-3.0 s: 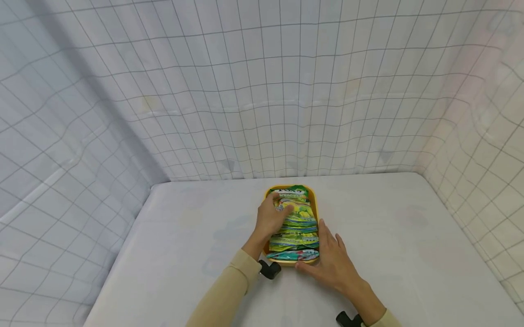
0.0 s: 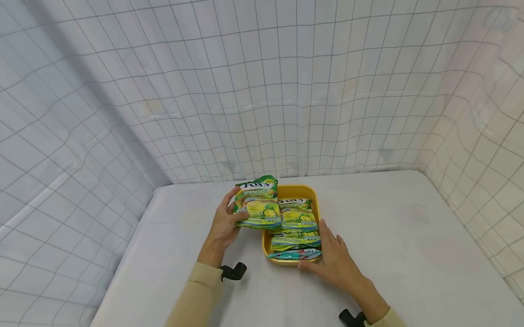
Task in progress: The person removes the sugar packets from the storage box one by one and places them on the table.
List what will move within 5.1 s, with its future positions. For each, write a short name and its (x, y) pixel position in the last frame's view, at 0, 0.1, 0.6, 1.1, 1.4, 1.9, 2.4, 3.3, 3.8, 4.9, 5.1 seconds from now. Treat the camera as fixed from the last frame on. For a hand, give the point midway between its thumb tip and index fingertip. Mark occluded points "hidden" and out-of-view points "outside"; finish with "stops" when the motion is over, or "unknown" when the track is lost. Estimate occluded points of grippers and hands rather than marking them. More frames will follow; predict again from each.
green and yellow Fox's candy packet: (258, 203) (256, 202) (241, 205) (240, 211) (242, 214) (245, 214) (246, 214) (247, 217) stops
left hand: (236, 200) (234, 200) (218, 205) (220, 210) (224, 210) (228, 209) (230, 211) (225, 208) (224, 201) (241, 192) (245, 192)

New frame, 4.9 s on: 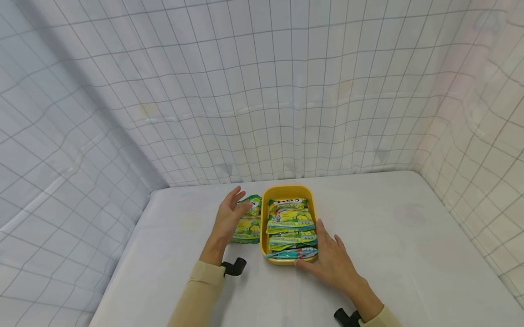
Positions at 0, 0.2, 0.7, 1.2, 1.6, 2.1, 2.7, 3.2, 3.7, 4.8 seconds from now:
left hand: (238, 194) (242, 194) (252, 194) (261, 196) (266, 201) (270, 203) (270, 207) (275, 211) (274, 208) (275, 206)

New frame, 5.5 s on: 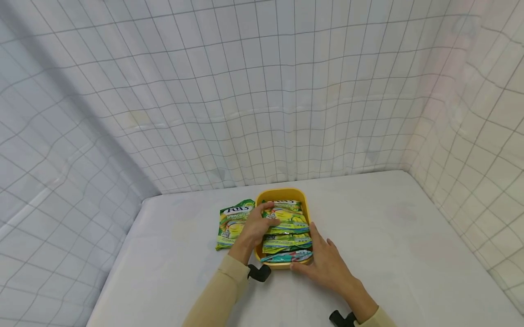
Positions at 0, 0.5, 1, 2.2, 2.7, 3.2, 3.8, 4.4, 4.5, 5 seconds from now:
green and yellow Fox's candy packet: (286, 217) (284, 217) (280, 215) (260, 214) (244, 212) (228, 214) (214, 216) (204, 220) (202, 222) (197, 225)
left hand: (269, 212) (268, 214) (264, 213) (241, 211) (225, 211) (210, 212) (196, 215) (186, 219) (186, 219) (180, 222)

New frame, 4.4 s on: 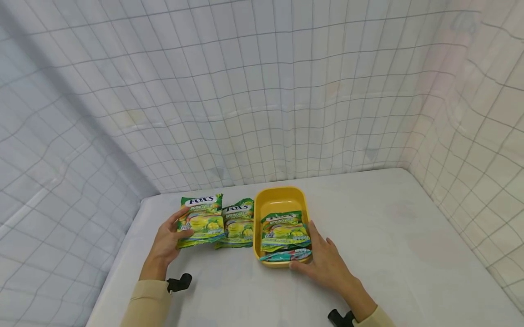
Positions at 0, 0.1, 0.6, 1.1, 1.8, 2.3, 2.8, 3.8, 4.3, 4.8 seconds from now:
green and yellow Fox's candy packet: (202, 220) (202, 221) (196, 225) (194, 227) (198, 227) stops
left hand: (185, 218) (184, 219) (179, 222) (179, 224) (182, 226) (182, 227) (177, 221) (190, 213) (205, 210) (216, 207)

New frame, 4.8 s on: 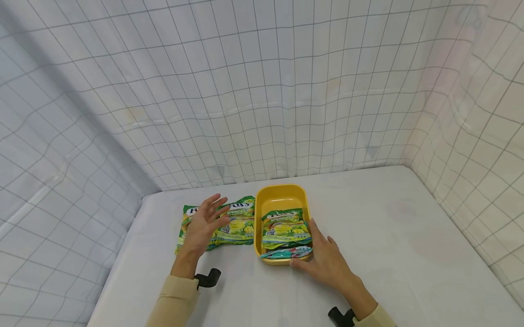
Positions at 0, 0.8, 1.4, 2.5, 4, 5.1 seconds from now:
left hand: (217, 205) (234, 207) (249, 213) (259, 218) (269, 217) (273, 211)

